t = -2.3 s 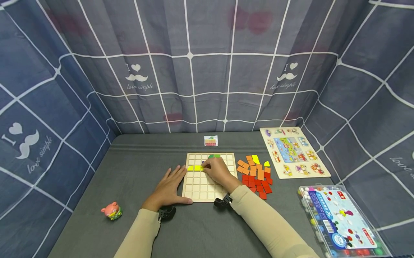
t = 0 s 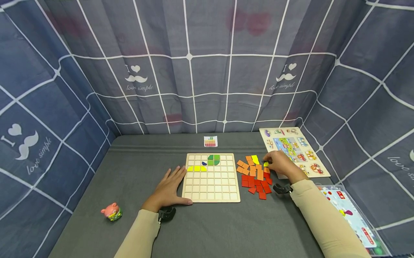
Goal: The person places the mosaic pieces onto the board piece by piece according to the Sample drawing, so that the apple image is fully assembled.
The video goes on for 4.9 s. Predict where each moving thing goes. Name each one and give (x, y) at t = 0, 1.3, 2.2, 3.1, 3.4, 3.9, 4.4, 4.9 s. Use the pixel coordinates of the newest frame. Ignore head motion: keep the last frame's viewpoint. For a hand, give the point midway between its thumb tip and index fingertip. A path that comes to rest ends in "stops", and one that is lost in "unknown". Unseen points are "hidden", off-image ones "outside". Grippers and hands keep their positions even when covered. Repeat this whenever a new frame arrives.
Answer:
yellow mosaic tile: (266, 164) (246, 161) (219, 165) (210, 169) stops
right hand: (266, 165) (246, 162) (217, 165) (208, 169) (208, 170) (210, 169) (217, 164) (242, 156)

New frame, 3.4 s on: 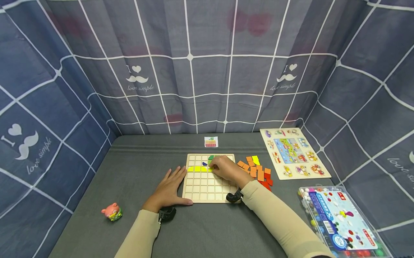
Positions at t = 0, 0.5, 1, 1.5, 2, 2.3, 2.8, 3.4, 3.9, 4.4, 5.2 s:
yellow mosaic tile: (255, 158) (255, 158) (255, 158) (255, 158) (255, 158) (254, 158) (253, 158) (247, 157) (232, 163) (222, 169) (218, 170)
right hand: (208, 170) (211, 170) (218, 165) (242, 157) (253, 159) (253, 159) (252, 160) (244, 159) (229, 164) (221, 170) (216, 171)

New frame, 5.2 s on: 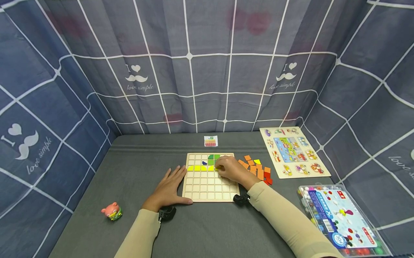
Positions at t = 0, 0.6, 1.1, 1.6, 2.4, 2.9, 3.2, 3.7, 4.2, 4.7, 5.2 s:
yellow mosaic tile: (257, 161) (257, 161) (257, 161) (257, 161) (257, 161) (256, 160) (256, 160) (254, 160) (251, 157) (238, 161) (227, 167)
right hand: (216, 170) (215, 169) (228, 159) (251, 154) (255, 161) (255, 161) (255, 161) (254, 160) (251, 155) (237, 159) (224, 166)

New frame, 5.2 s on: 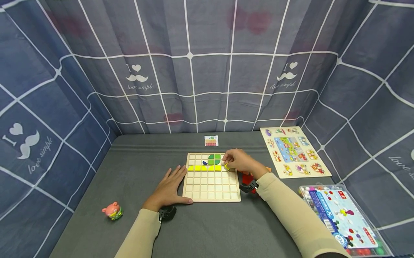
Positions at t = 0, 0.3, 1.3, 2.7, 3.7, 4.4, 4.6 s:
right hand: (224, 165) (222, 166) (220, 167) (221, 168) (245, 155) stops

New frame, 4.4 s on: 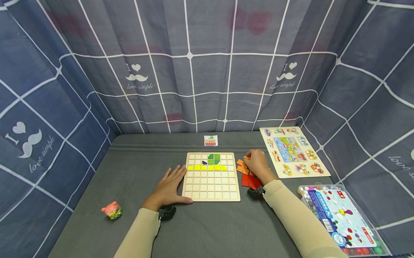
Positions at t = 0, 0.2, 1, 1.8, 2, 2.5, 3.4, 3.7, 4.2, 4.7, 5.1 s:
orange square mosaic tile: (246, 158) (246, 157) (212, 168) (190, 173) stops
orange square mosaic tile: (240, 162) (240, 162) (240, 162) (240, 162) (240, 162) (240, 162) (239, 162) (238, 161) (218, 167) (197, 173) (196, 174)
right hand: (245, 158) (243, 158) (210, 169) (187, 177) (188, 177) (227, 165) (238, 165) (238, 164) (216, 169) (195, 177) (194, 177)

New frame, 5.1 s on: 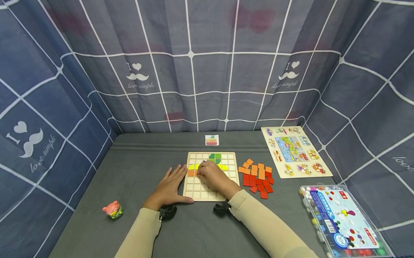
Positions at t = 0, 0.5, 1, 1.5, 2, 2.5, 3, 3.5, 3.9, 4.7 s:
orange square mosaic tile: (241, 169) (241, 169) (241, 170) (240, 169) (225, 172) (206, 173) stops
right hand: (195, 176) (221, 168) (240, 173) (239, 171) (223, 174) (204, 177) (202, 177) (230, 168) (249, 164) (250, 162)

